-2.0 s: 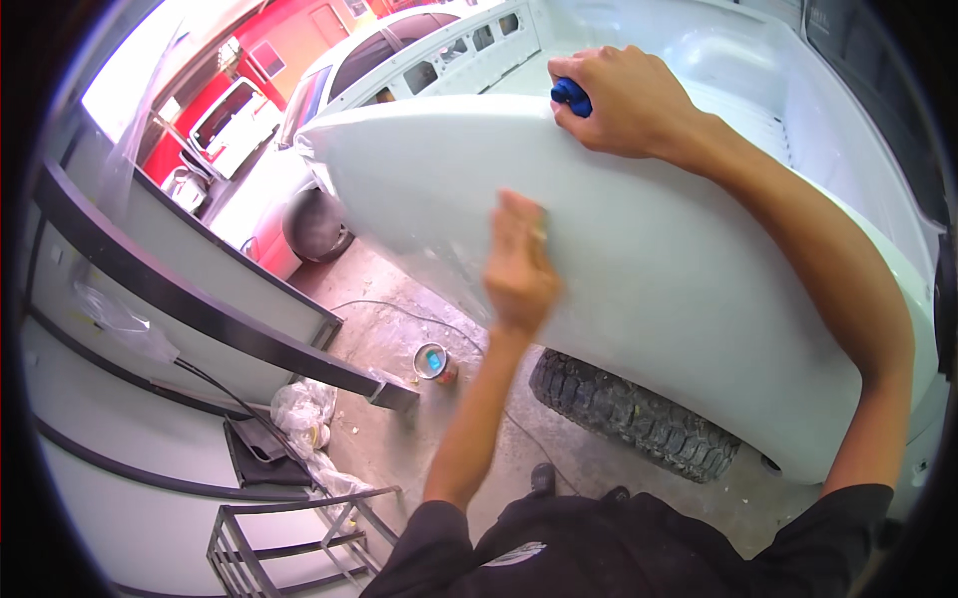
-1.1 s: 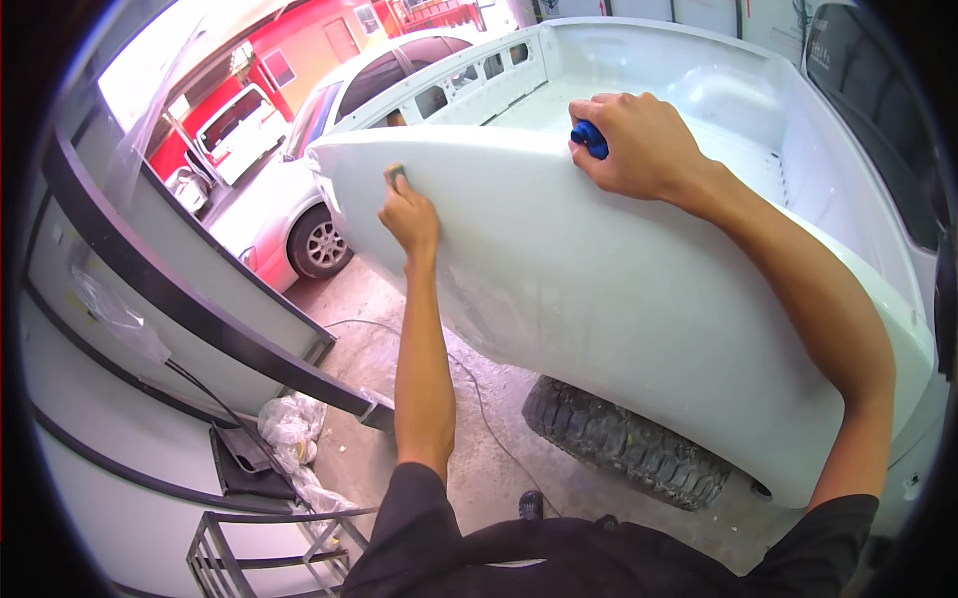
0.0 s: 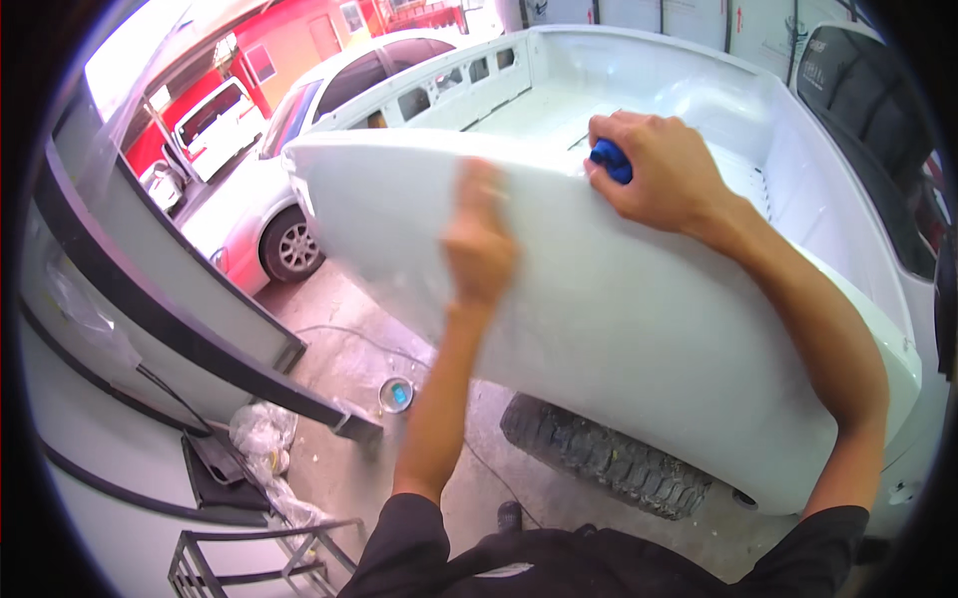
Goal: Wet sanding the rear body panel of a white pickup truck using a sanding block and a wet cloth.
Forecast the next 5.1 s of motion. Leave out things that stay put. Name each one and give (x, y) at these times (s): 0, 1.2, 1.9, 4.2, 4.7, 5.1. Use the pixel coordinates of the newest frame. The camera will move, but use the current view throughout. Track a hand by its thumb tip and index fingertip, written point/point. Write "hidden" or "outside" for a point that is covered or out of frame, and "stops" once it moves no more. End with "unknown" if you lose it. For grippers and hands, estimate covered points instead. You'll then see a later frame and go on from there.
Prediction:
gray sanding block: (497, 191) (350, 155) (400, 164) (414, 229) (369, 199) (363, 198)
blue cloth: (611, 160) (583, 158) (613, 163) (681, 145) (623, 146) (616, 152)
left hand: (488, 195)/(486, 160) (352, 152)/(353, 155) (401, 169)/(396, 150) (411, 233)/(404, 211) (372, 202)/(373, 199) (376, 206)/(378, 199)
right hand: (600, 162)/(613, 149) (573, 170)/(584, 153) (602, 171)/(616, 157) (635, 161)/(651, 154) (600, 157)/(615, 142) (598, 159)/(606, 142)

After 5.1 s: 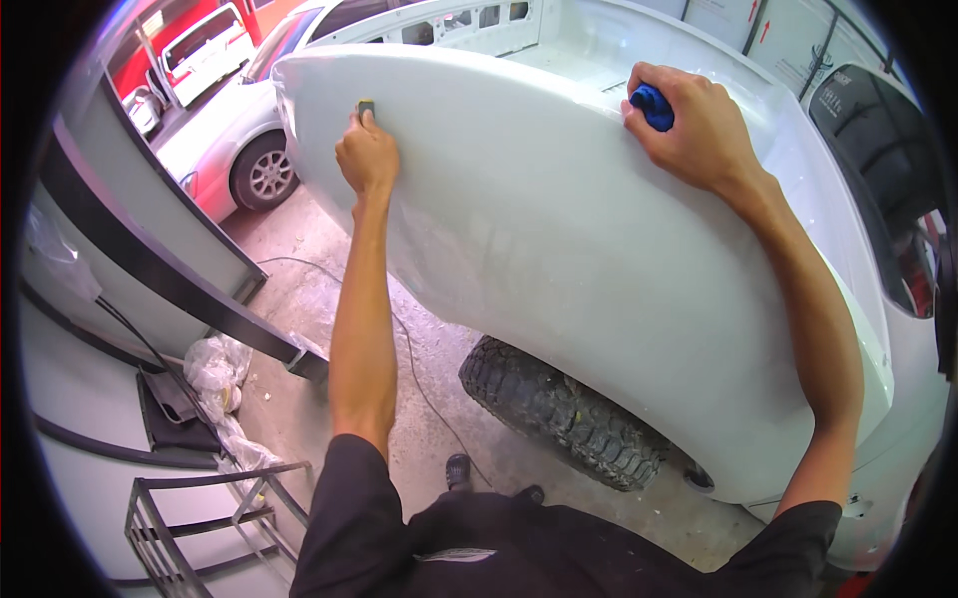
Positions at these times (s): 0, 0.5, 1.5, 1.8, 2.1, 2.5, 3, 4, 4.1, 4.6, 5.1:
gray sanding block: (365, 111) (434, 153) (347, 109) (335, 108) (381, 122) (329, 110) (328, 111) (341, 103) (320, 102) (384, 112) (468, 167)
blue cloth: (651, 106) (670, 119) (661, 116) (648, 119) (655, 121) (649, 118) (650, 116) (651, 120) (641, 114) (630, 102) (636, 102)
left hand: (379, 120)/(380, 114) (414, 140)/(413, 130) (352, 112)/(346, 111) (350, 108)/(350, 104) (384, 126)/(379, 113) (341, 111)/(343, 110) (336, 115)/(334, 114) (382, 120)/(381, 112) (358, 115)/(357, 112) (391, 122)/(384, 111) (451, 149)/(449, 126)
right hand: (632, 108)/(642, 96) (651, 116)/(662, 109) (641, 117)/(652, 109) (637, 121)/(650, 113) (640, 122)/(653, 115) (634, 121)/(647, 110) (633, 121)/(643, 110) (642, 124)/(653, 112) (635, 122)/(647, 109) (623, 110)/(639, 101) (626, 109)/(641, 97)

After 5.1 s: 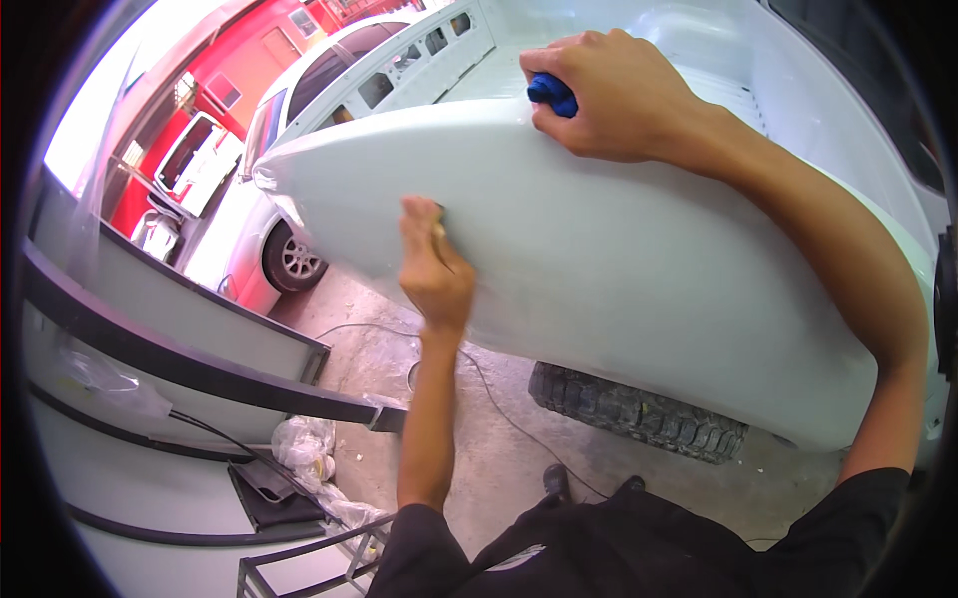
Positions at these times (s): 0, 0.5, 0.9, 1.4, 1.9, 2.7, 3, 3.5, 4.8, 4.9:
gray sanding block: (436, 221) (296, 185) (293, 175) (302, 198) (490, 523) (482, 512) (461, 524) (441, 526) (461, 416) (433, 400)
blue cloth: (552, 94) (539, 96) (547, 95) (555, 54) (471, 162) (310, 183) (358, 226) (680, 360) (487, 416) (465, 406)
left hand: (412, 212)/(402, 190) (305, 185)/(305, 187) (308, 174)/(309, 175) (302, 198)/(314, 211) (483, 510)/(487, 518) (478, 500)/(482, 504) (458, 511)/(464, 520) (448, 521)/(448, 529) (458, 416)/(462, 398) (421, 403)/(437, 387)
right hand: (544, 106)/(555, 85) (536, 109)/(536, 85) (541, 111)/(551, 96) (569, 61)/(529, 13) (462, 201)/(419, 159) (302, 202)/(296, 186) (366, 252)/(355, 233) (669, 359)/(655, 347) (472, 398)/(481, 404) (452, 389)/(458, 400)

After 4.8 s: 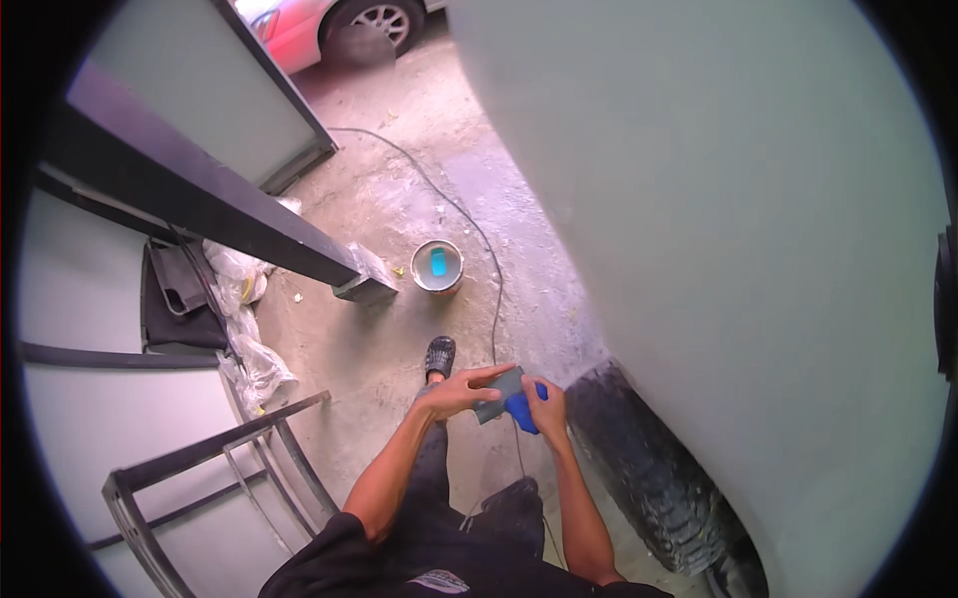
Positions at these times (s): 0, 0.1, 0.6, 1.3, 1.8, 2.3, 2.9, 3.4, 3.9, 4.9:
gray sanding block: (498, 393) (471, 342) (439, 285) (480, 230) (585, 104) (906, 336) (911, 329) (877, 156) (877, 412) (879, 175)
blue cloth: (525, 407) (497, 365) (452, 293) (427, 290) (613, 183) hidden hidden hidden hidden hidden
left hand: (500, 397)/(509, 364) (457, 343)/(480, 319) (447, 285)/(441, 277) (429, 284)/(438, 286) (578, 160)/(591, 141) (877, 414)/(913, 353) (898, 353)/(924, 261) (898, 305)/(885, 182) (865, 367)/(888, 293) (881, 300)/(894, 197)
right hand: (523, 375)/(523, 383) (495, 333)/(489, 346) (449, 284)/(460, 280) (427, 286)/(428, 283) (583, 179)/(609, 178) unknown

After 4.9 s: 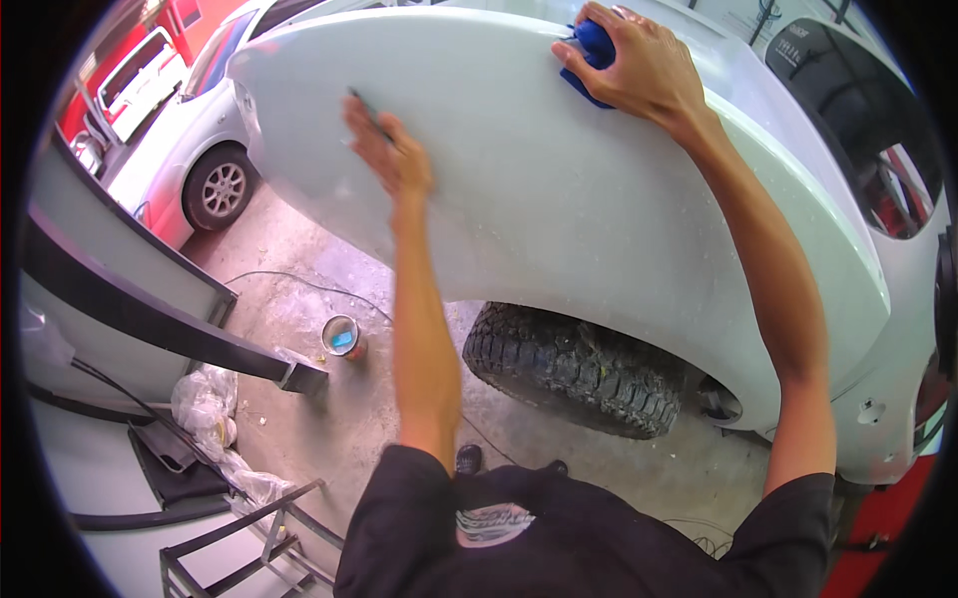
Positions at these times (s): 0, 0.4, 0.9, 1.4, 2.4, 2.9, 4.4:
gray sanding block: (371, 117) (416, 124) (525, 169) (371, 111) (542, 185) (439, 152) (462, 274)
blue cloth: (590, 57) (597, 61) (609, 61) (591, 58) (598, 54) (602, 60) (629, 47)
left hand: (438, 137)/(401, 105) (436, 130)/(387, 108) (499, 174)/(463, 127) (421, 130)/(382, 92) (537, 184)/(497, 138) (450, 158)/(404, 130) (466, 273)/(431, 263)
right hand: (572, 56)/(597, 37) (567, 56)/(596, 35) (570, 51)/(602, 30) (561, 52)/(595, 30) (567, 62)/(607, 39) (564, 61)/(607, 42) (581, 48)/(615, 22)

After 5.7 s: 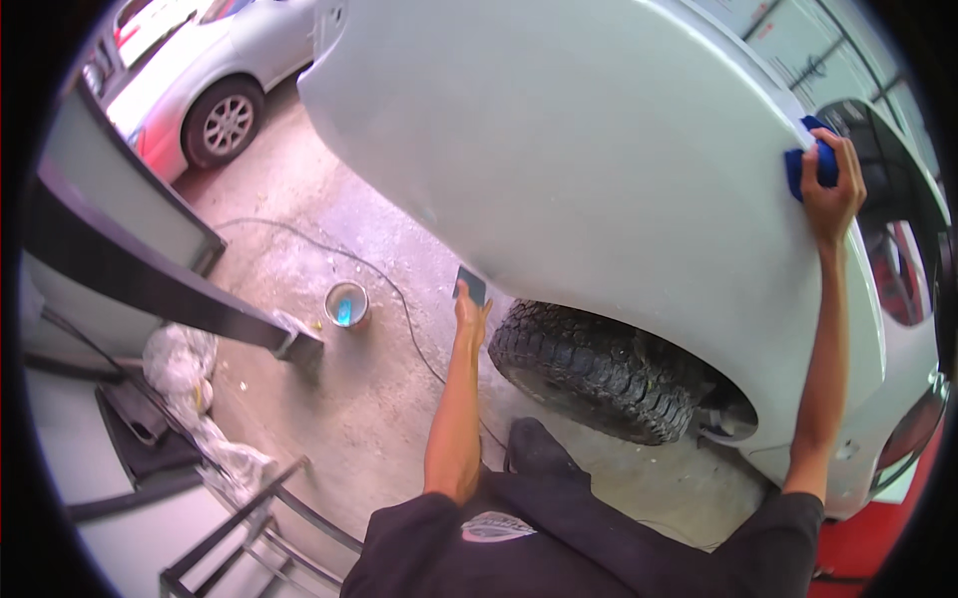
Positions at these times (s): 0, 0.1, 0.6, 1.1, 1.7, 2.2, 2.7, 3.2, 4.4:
gray sanding block: (470, 286) (456, 301) (408, 287) (439, 301) (563, 295) (688, 289) (533, 209) (614, 285) (521, 292)
blue cloth: (811, 161) (790, 170) (433, 299) (389, 289) (627, 132) outside outside outside outside
left hand: (444, 283)/(456, 279) (455, 291)/(476, 289) (420, 285)/(443, 295) (382, 274)/(406, 306) (635, 123)/(618, 107) outside outside outside outside
right hand: (806, 138)/(806, 125) (797, 166)/(799, 154) (426, 300)/(461, 257) (457, 301)/(448, 280) (545, 130)/(589, 168) (654, 236)/(687, 294) (541, 192)/(587, 244) (572, 241)/(607, 287) (525, 272)/(550, 310)

